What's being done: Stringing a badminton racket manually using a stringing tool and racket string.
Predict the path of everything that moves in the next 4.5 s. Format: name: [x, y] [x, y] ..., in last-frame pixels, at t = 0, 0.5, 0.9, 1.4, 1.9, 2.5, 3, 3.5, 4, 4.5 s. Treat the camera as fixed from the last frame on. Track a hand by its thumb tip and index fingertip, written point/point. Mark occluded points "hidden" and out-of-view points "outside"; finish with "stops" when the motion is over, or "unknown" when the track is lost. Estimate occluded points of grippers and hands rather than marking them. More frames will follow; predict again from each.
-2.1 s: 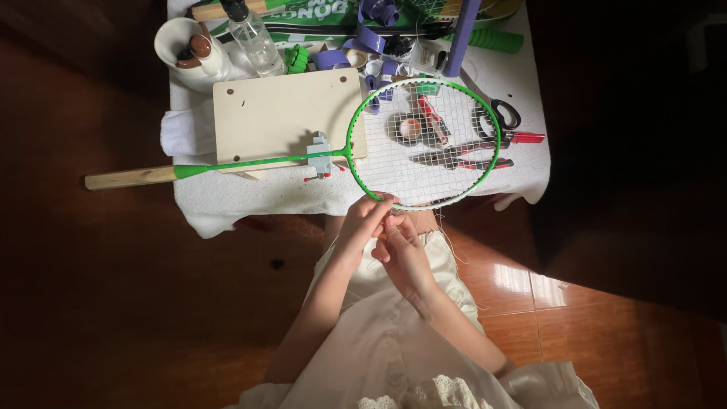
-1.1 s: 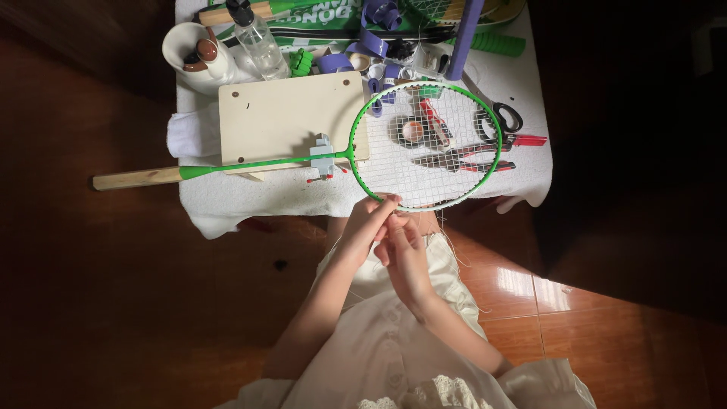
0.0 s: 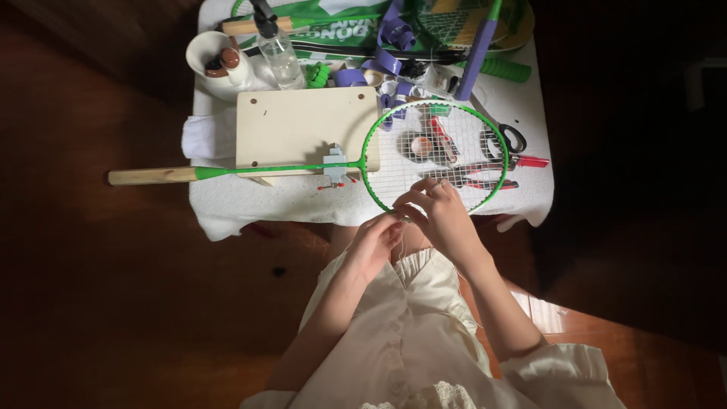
left hand: [393, 216]/[396, 217] [393, 200]/[396, 193] [390, 200]/[391, 196] [391, 199]/[393, 191] [391, 202]/[395, 192] [384, 188]/[387, 183] [382, 187]/[384, 187] [376, 185]/[384, 187] [371, 190]/[387, 186] [374, 190]/[387, 184]
right hand: [404, 210]/[399, 203] [398, 186]/[393, 184] [408, 183]/[409, 163] [411, 187]/[410, 170] [396, 180]/[393, 178] [401, 173]/[406, 154] [396, 193]/[395, 181] [394, 199]/[390, 184] [403, 197]/[392, 182] [393, 188]/[384, 176]

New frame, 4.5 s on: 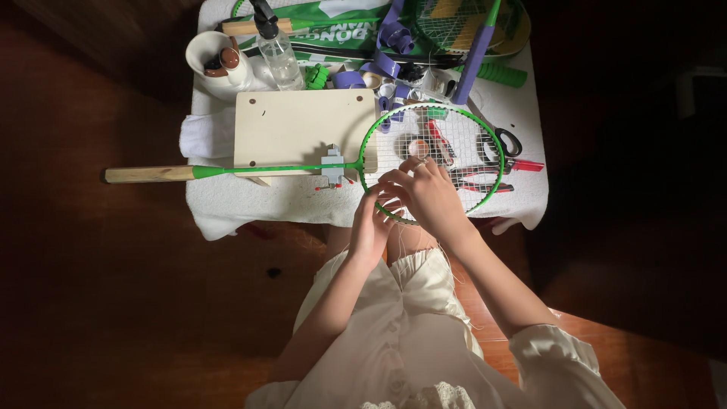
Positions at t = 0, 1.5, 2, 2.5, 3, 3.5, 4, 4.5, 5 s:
left hand: [376, 192]/[388, 186] [391, 187]/[385, 179] [394, 203]/[389, 180] [383, 195]/[387, 176] [375, 188]/[385, 178] [388, 175]/[388, 170] stops
right hand: [394, 189]/[386, 178] [396, 183]/[394, 175] [390, 186]/[388, 178] [407, 197]/[390, 179] [382, 176]/[382, 169] [394, 161]/[395, 147] [401, 155]/[402, 144] [399, 156]/[398, 146] [396, 158]/[396, 156]

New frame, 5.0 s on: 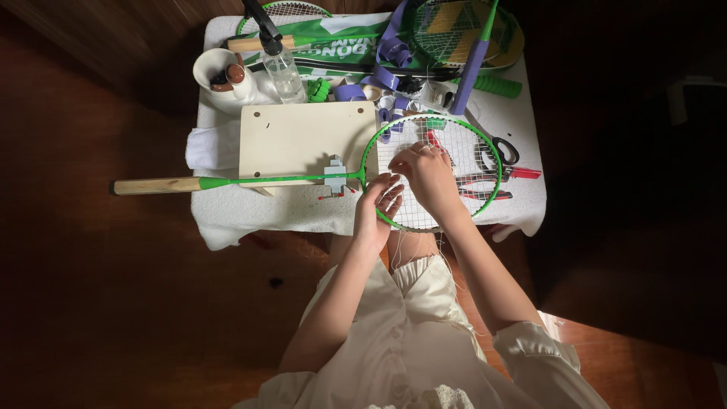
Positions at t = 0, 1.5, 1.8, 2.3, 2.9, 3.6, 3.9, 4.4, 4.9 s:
left hand: [383, 182]/[387, 176] [379, 174]/[385, 170] [376, 174]/[384, 167] [372, 180]/[382, 168] [369, 175]/[382, 166] [373, 175]/[381, 160] [373, 176]/[379, 165] [373, 176]/[377, 163] [369, 173]/[382, 161]
right hand: [395, 167]/[395, 164] [391, 170]/[397, 164] [392, 173]/[392, 165] [395, 177]/[393, 168] [394, 166]/[392, 155] [392, 158]/[399, 147] [383, 165]/[386, 157] [393, 166]/[393, 159] [403, 170]/[397, 157]

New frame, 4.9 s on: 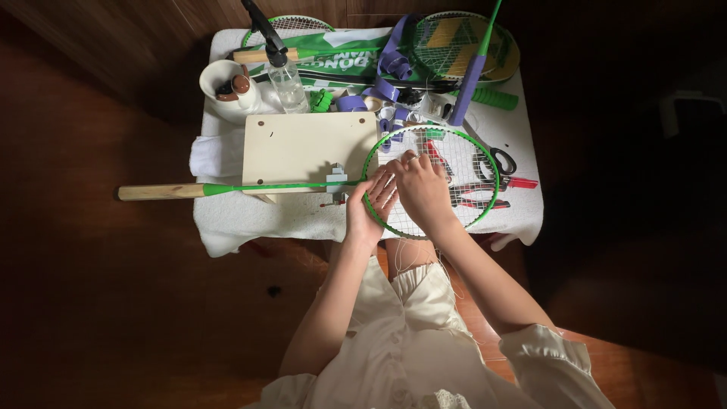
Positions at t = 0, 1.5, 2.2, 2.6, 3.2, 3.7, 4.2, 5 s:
left hand: [369, 180]/[383, 169] [374, 177]/[381, 160] [372, 177]/[383, 160] [372, 171]/[386, 158] [371, 167]/[382, 155] [370, 166]/[380, 153] [376, 172]/[394, 172] [385, 131]/[391, 137]
right hand: [404, 178]/[398, 166] [392, 163]/[392, 155] [407, 177]/[395, 155] [399, 159]/[402, 154] [387, 157]/[393, 155] [407, 123]/[404, 127] [409, 155]/[414, 151] [405, 156]/[408, 154]

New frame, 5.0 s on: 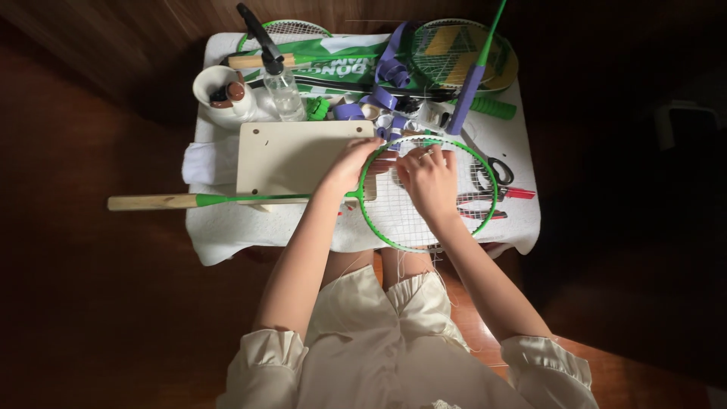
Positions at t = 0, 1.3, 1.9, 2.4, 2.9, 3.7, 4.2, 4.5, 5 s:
left hand: [380, 139]/[386, 145] [370, 153]/[374, 138] [383, 151]/[390, 142] [386, 143]/[383, 140] [369, 133]/[368, 127] [370, 136]/[372, 131] stops
right hand: [399, 166]/[403, 163] [387, 154]/[390, 146] [393, 121]/[391, 123] [389, 149]/[392, 142] [402, 159]/[407, 156] stops

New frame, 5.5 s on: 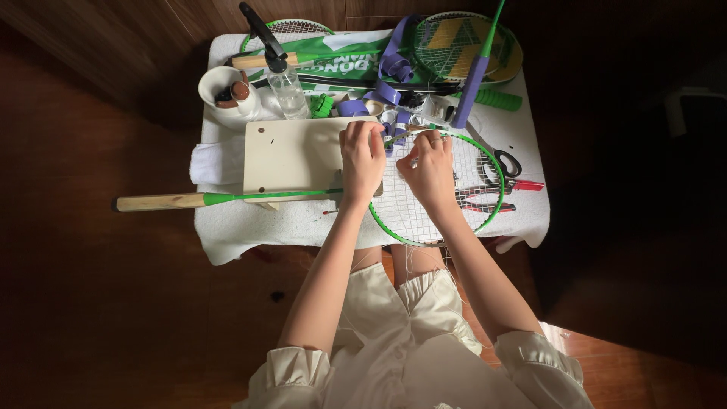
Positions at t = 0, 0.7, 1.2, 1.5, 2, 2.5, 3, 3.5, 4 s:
left hand: [377, 132]/[379, 128] [376, 132]/[378, 127] [378, 134]/[379, 131] [399, 144]/[386, 132] [401, 143]/[383, 143] [391, 144]/[388, 133] [383, 135]/[383, 129] [384, 138]/[381, 149] [383, 140]/[381, 150]
right hand: [409, 158]/[416, 152] [408, 158]/[415, 152] [406, 158]/[407, 148] [407, 156]/[406, 142] [410, 149]/[415, 143] [399, 147]/[403, 141] [393, 135]/[396, 132] [465, 39]/[449, 58] outside

